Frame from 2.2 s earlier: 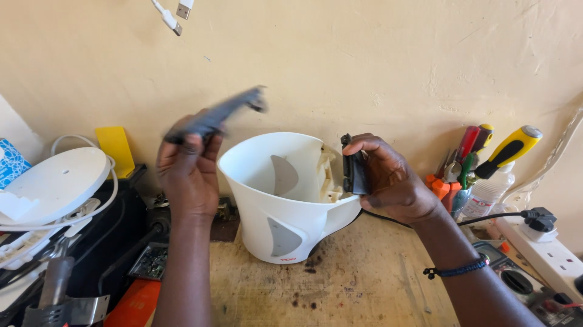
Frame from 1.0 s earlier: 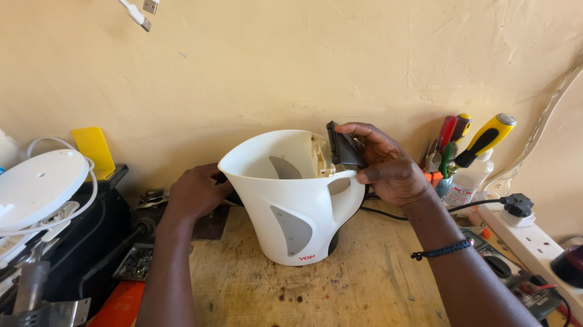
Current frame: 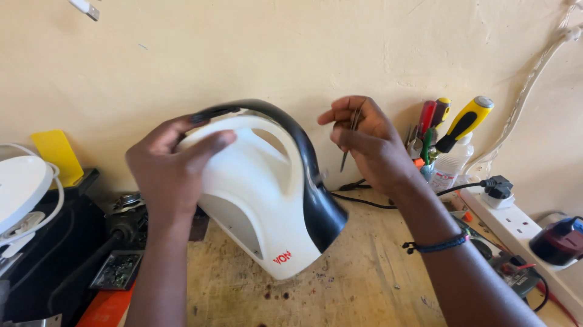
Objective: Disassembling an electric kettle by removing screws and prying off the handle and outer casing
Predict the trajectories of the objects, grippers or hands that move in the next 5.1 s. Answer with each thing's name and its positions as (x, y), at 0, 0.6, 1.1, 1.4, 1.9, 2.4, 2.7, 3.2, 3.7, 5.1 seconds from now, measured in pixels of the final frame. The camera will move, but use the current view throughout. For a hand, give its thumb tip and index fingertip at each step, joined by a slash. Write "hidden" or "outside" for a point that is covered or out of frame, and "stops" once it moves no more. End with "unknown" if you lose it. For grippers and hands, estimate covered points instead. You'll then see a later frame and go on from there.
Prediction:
white electric kettle: (264, 191) (265, 208) (259, 211) (259, 211) (261, 210) (257, 209) (259, 209) (276, 215) (297, 229) (311, 234)
metal tweezers: (350, 141) (323, 140) (310, 157) (306, 161) (309, 165) (319, 179) (331, 184) (338, 195) (346, 207) (328, 173)
left hand: (228, 129)/(212, 121) (238, 161)/(243, 165) (216, 164)/(223, 168) (215, 166)/(224, 163) (219, 159)/(226, 160) (205, 164)/(203, 179) (200, 170)/(198, 188) (226, 175)/(212, 175) (239, 184)/(247, 173) (274, 197)/(268, 198)
right hand: (337, 134)/(335, 109) (327, 150)/(316, 137) (315, 161)/(304, 159) (312, 168)/(300, 164) (314, 174)/(307, 170) (321, 189)/(320, 178) (328, 187)/(324, 181) (319, 184)/(313, 183) (326, 212)/(322, 213) (329, 183)/(324, 175)

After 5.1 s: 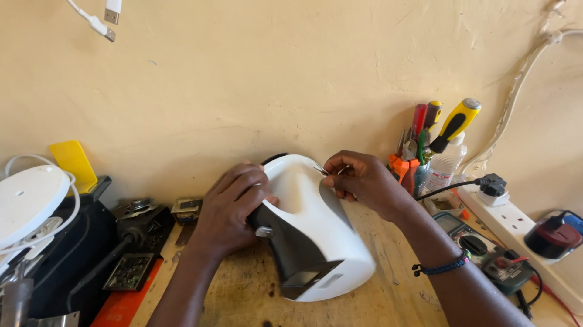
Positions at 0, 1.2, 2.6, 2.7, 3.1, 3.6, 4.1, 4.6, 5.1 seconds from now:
white electric kettle: (312, 229) (262, 179) (264, 177) (265, 176) (264, 175) (270, 177) (284, 171) (278, 175) (278, 173)
metal tweezers: (328, 173) (291, 145) (305, 141) (310, 142) (305, 142) (310, 146) (312, 129) (310, 141) (313, 134)
left hand: (276, 195)/(271, 196) (210, 143)/(201, 159) (205, 143)/(206, 158) (204, 141)/(206, 157) (202, 141)/(205, 156) (218, 147)/(216, 159) (231, 147)/(223, 151) (224, 146)/(220, 152) (224, 149)/(218, 153)
right hand: (329, 182)/(324, 175) (297, 147)/(287, 146) (311, 143)/(299, 138) (308, 142)/(300, 139) (301, 145)/(298, 142) (315, 140)/(318, 146) (315, 142)/(312, 125) (315, 142)/(309, 136) (322, 138)/(313, 135)

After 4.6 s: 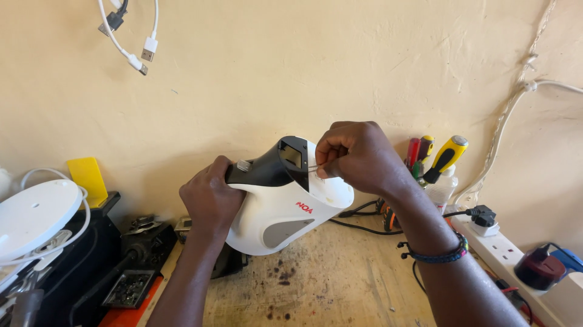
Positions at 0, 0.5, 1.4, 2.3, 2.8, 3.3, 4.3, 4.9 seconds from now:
white electric kettle: (284, 198) (284, 196) (277, 209) (290, 207) (295, 206) (298, 206) (282, 211) (283, 210)
metal tweezers: (317, 168) (320, 162) (303, 155) (319, 167) (325, 163) (347, 134) (316, 120) (297, 142)
left hand: (235, 169)/(231, 175) (234, 171)/(229, 175) (293, 200)/(280, 135) (315, 219)/(295, 147) (327, 211)/(303, 144) (330, 203)/(304, 141) (294, 189)/(275, 138) (294, 178)/(279, 140)
right hand: (321, 169)/(316, 164) (327, 166)/(319, 163) (306, 162)/(300, 155) (322, 167)/(318, 172) (338, 160)/(331, 167) (315, 152)/(327, 157) (288, 144)/(282, 151) (282, 154)/(278, 150)

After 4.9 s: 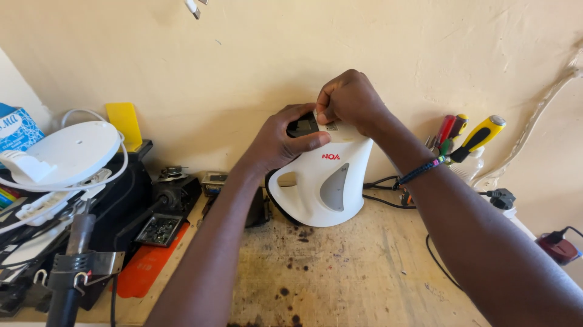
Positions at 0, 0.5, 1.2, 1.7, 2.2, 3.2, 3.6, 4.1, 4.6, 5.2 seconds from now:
metal tweezers: (335, 109) (345, 110) (356, 93) (342, 113) (345, 107) (353, 91) (340, 111) (332, 114) (325, 115) (336, 105)
left hand: (336, 141)/(320, 105) (319, 97)/(321, 106) (306, 85)/(320, 110) (304, 85)/(324, 109) (317, 87)/(322, 110) (306, 90)/(307, 113) (312, 96)/(313, 118) (312, 106)/(313, 114) (315, 103)/(315, 115) (315, 107)/(310, 120)
right hand: (318, 120)/(315, 115) (319, 121)/(317, 118) (325, 112)/(320, 125) (318, 122)/(316, 120) (314, 122)/(314, 116) (324, 128)/(319, 136) (321, 128)/(316, 130) (320, 127)/(313, 123) (319, 122)/(315, 116) (325, 121)/(321, 115)

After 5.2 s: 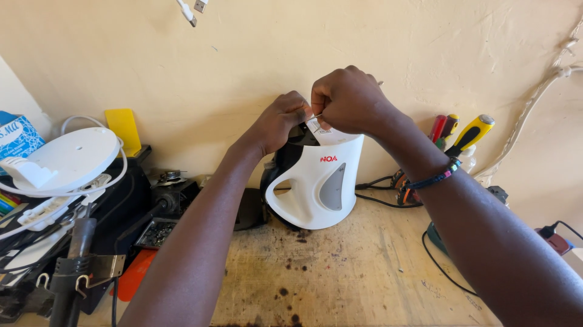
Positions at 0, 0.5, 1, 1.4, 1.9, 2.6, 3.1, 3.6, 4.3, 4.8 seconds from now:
metal tweezers: (332, 107) (324, 122) (314, 128) (312, 130) (310, 129) (322, 131) (316, 131) (318, 131) (340, 121) (353, 124)
left hand: (312, 110)/(307, 123) (309, 108)/(306, 120) (310, 110)/(305, 121) (314, 122)/(304, 123) (309, 124)/(302, 121) (318, 121)/(310, 126) (321, 119)/(310, 124) (316, 124)/(307, 126) (320, 125)/(307, 126) (322, 129)/(308, 129)
right hand: (322, 124)/(318, 118) (322, 134)/(316, 124) (318, 134)/(310, 132) (321, 129)/(306, 133) (313, 124)/(311, 134) (330, 139)/(322, 134) (322, 141)/(315, 132) (321, 141)/(316, 134) (335, 121)/(332, 121) (331, 119)/(324, 123)

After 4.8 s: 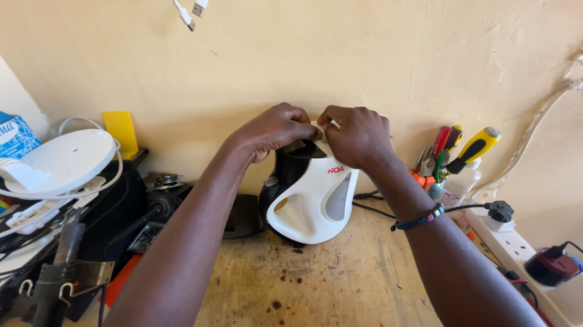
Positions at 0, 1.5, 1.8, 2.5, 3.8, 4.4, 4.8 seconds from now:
metal tweezers: (353, 133) (354, 132) (354, 133) (356, 132) (361, 133) (360, 134) (340, 131)
left hand: (321, 136)/(307, 136) (318, 174)/(312, 127) (316, 179)/(317, 147) (312, 180)/(313, 150) (297, 174)/(313, 150) (291, 172)/(308, 146) (301, 170)/(310, 142)
right hand: (331, 126)/(324, 130) (331, 125)/(322, 129) (331, 126)/(323, 132) (327, 127)/(326, 135) (336, 124)/(334, 139) (338, 127)/(334, 140) (342, 134)/(333, 121)

